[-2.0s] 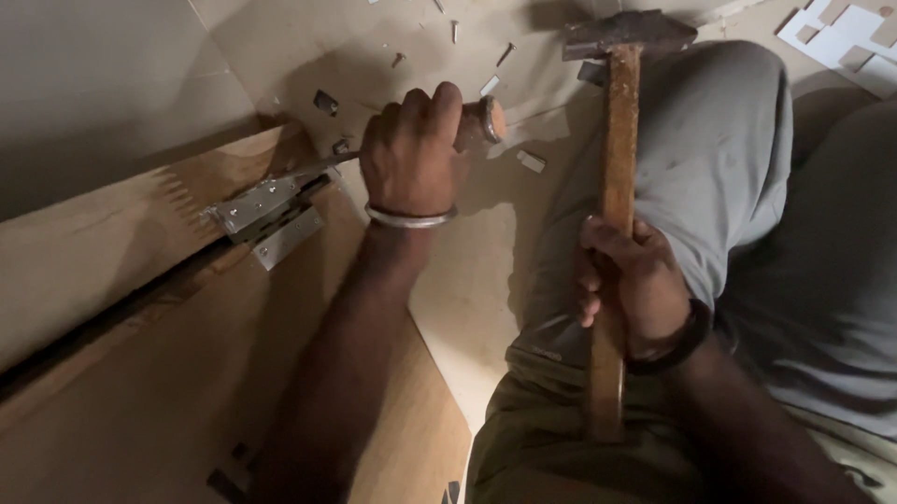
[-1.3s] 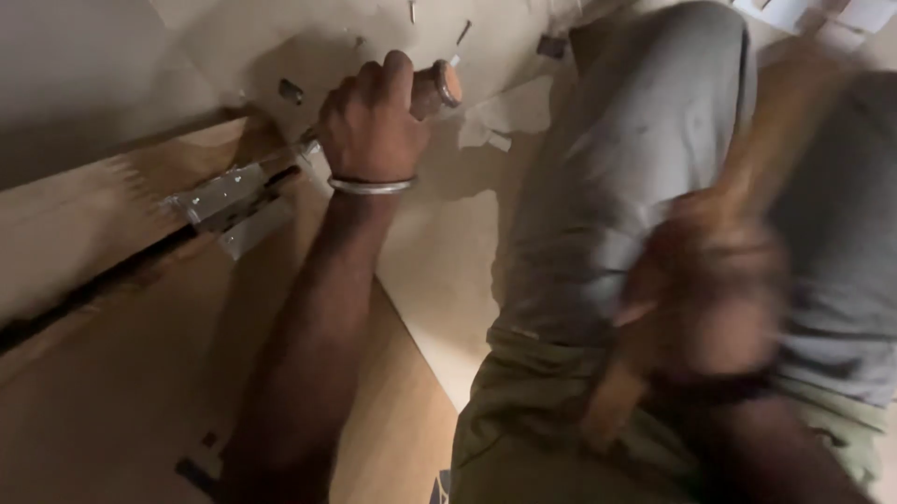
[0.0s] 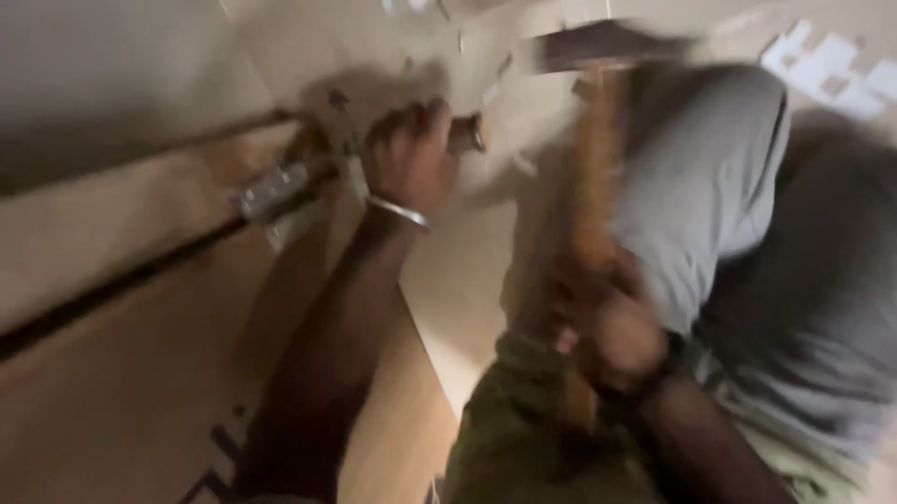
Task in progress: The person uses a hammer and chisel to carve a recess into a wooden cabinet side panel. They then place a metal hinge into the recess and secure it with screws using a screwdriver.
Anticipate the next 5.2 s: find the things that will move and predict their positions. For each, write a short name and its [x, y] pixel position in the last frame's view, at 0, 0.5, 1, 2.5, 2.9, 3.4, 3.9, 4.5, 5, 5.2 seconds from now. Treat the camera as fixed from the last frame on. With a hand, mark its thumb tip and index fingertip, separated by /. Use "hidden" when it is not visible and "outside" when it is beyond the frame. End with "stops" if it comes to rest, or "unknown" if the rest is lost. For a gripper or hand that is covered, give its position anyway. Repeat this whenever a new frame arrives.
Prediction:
wooden-handled hammer: [596, 182] [574, 191] [612, 189] [607, 180] [607, 185] [606, 181] [610, 183] [616, 182] [605, 209] [748, 335]
wide chisel with wooden handle: [392, 148] [380, 143] [405, 161] [387, 154] [386, 153] [382, 152] [392, 152] [391, 144] stops
left hand: [441, 130]/[433, 106] [432, 120]/[423, 103] [477, 136]/[457, 130] [434, 133]/[424, 120] [431, 127]/[419, 115] [429, 131]/[414, 113] [440, 128]/[425, 111] [436, 123]/[418, 101] [432, 118]/[415, 107] [433, 115]/[413, 110]
right hand: [593, 262]/[575, 277] [553, 251]/[551, 263] [580, 229]/[587, 241] [575, 222]/[578, 232] [574, 222]/[577, 237] [572, 221]/[576, 238] [577, 222]/[580, 236] [581, 238]/[581, 244] [612, 287]/[585, 299] [819, 277]/[784, 277]

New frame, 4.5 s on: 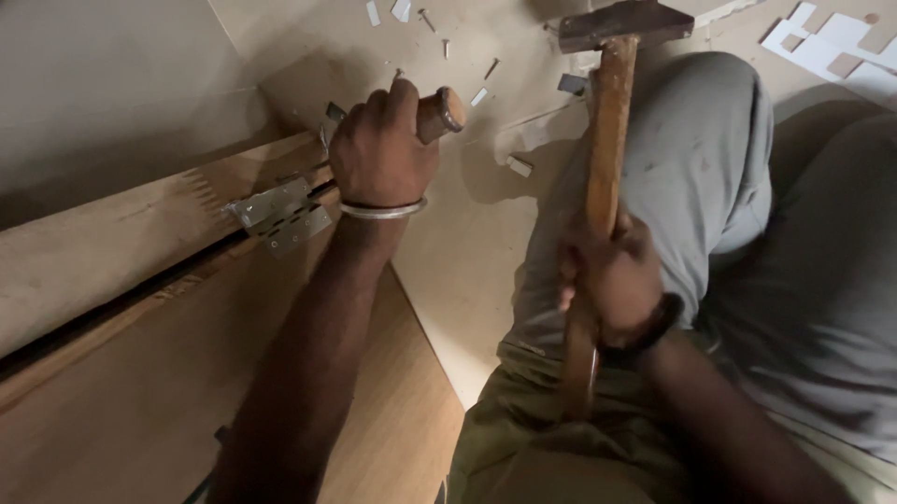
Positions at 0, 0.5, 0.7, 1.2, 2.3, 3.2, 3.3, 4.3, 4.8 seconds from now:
wooden-handled hammer: [605, 168] [608, 193] [749, 313] [873, 214] [667, 206] [685, 209] [651, 208] [735, 228] [697, 498]
wide chisel with wooden handle: [378, 140] [378, 142] [376, 141] [376, 138] [391, 156] [384, 154] [385, 155] [385, 129] [575, 187]
left hand: [423, 117]/[403, 95] [419, 111]/[401, 101] [420, 109]/[399, 104] [424, 112]/[399, 108] [436, 131]/[414, 124] [427, 124]/[404, 112] [428, 122]/[405, 112] [455, 113]/[444, 94] [586, 300]/[590, 281]
right hand: [573, 226]/[574, 233] [607, 276]/[581, 289] [817, 257]/[781, 258] [713, 228]/[675, 252] [575, 255]/[580, 266] [568, 267]/[567, 273] [535, 277]/[530, 283] [573, 256]/[575, 270] [593, 287]/[569, 278]

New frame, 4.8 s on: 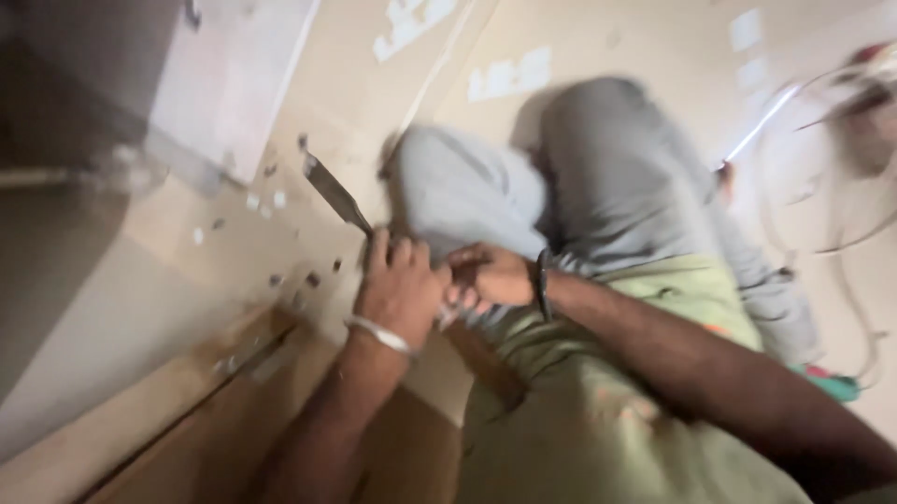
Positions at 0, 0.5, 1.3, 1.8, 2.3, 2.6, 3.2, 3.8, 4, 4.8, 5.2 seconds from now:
wide chisel with wooden handle: [370, 235] [579, 209] [534, 273] [507, 278] [506, 260] [481, 270] [474, 288] [455, 272] [448, 289] [443, 297] [441, 303]
small white laminate strip: [303, 143] [557, 105] [456, 212] [370, 179] hidden hidden hidden hidden hidden hidden hidden
left hand: [436, 292]/[434, 278] [605, 352]/[613, 326] [443, 231]/[440, 214] [349, 195]/[359, 182] [218, 190]/[225, 187] [284, 227]/[285, 224] [370, 273]/[362, 244] [345, 228]/[349, 234] [208, 203]/[249, 237] [334, 261]/[331, 261] [234, 216]/[257, 249]
right hand: [458, 274]/[450, 276] [560, 213]/[553, 217] [535, 284]/[521, 289] [513, 289]/[508, 300] [509, 278]/[519, 292] [481, 282]/[474, 294] [471, 300]/[472, 310] [450, 304]/[473, 304] [442, 303]/[460, 313] [438, 310]/[444, 322] [435, 315]/[441, 327]

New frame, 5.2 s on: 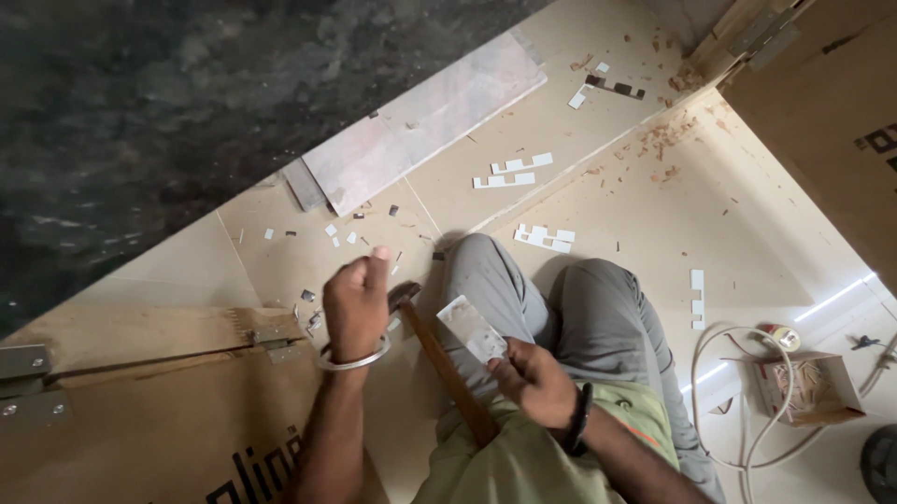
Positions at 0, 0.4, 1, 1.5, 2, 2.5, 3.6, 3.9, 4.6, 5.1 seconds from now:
wide chisel with wooden handle: [498, 357] [509, 342] [512, 338] [520, 340] [535, 331] [549, 334] [545, 349] [547, 347] [558, 344] [587, 362]
left hand: [381, 254]/[379, 281] [401, 276]/[409, 271] [477, 314]/[472, 312] [465, 307]/[466, 308] [471, 312]/[470, 318] [421, 283]/[417, 307] [480, 313]/[480, 313] [478, 307]/[479, 310] [441, 286]/[486, 270] [449, 295]/[457, 279]
right hand: [492, 365]/[493, 376] [504, 353]/[510, 368] [501, 349]/[506, 316] [501, 352]/[515, 315] [519, 350]/[530, 307] [532, 351]/[543, 309] [527, 366]/[533, 324] [527, 367]/[532, 324] [540, 356]/[552, 317] [606, 321]/[565, 325]

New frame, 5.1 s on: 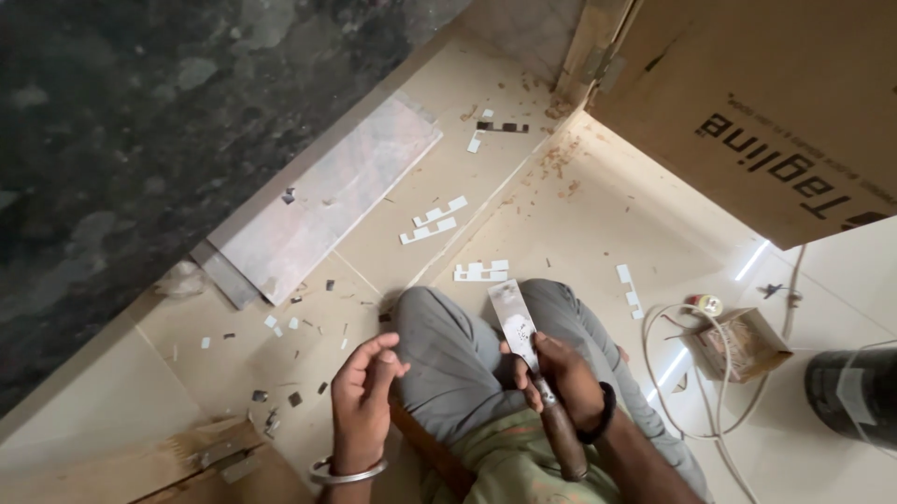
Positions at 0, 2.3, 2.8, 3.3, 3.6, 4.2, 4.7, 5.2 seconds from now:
wide chisel with wooden handle: [535, 375] hidden hidden hidden [559, 316] [569, 342] [542, 337] [551, 338]

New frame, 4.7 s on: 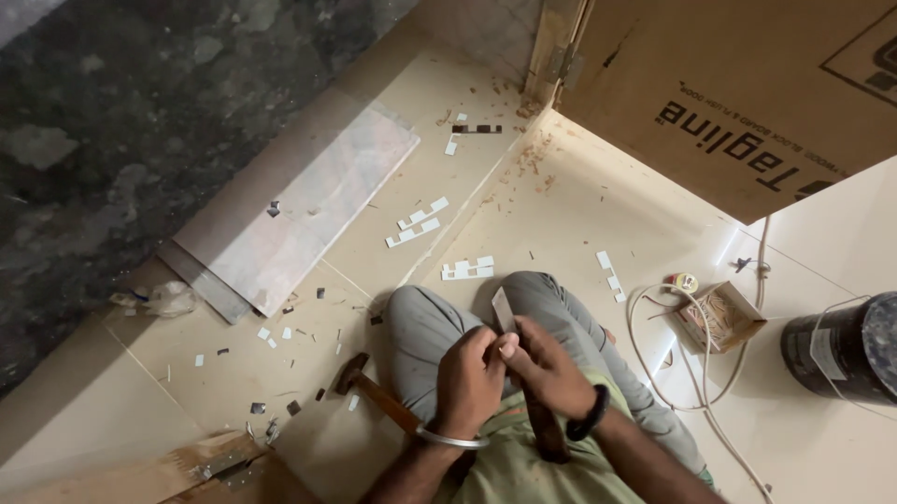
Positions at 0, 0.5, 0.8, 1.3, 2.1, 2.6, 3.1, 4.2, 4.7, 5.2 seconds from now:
wide chisel with wooden handle: [524, 367] [532, 368] [534, 378] [526, 376] [512, 377] [510, 378] [512, 376] outside hidden hidden
left hand: [516, 336]/[493, 353] [429, 315]/[433, 349] [468, 339]/[472, 324] [463, 324]/[458, 330] [466, 345]/[462, 345] [362, 298]/[378, 327] [455, 333]/[457, 335] [397, 358]/[397, 358] [353, 421]/[351, 423] [317, 433]/[320, 431]
right hand: [505, 348]/[498, 335] [518, 329]/[497, 370] [511, 348]/[503, 396] [493, 346]/[487, 391] [478, 374]/[480, 408] [480, 358]/[472, 389] [501, 327]/[475, 375] outside unknown

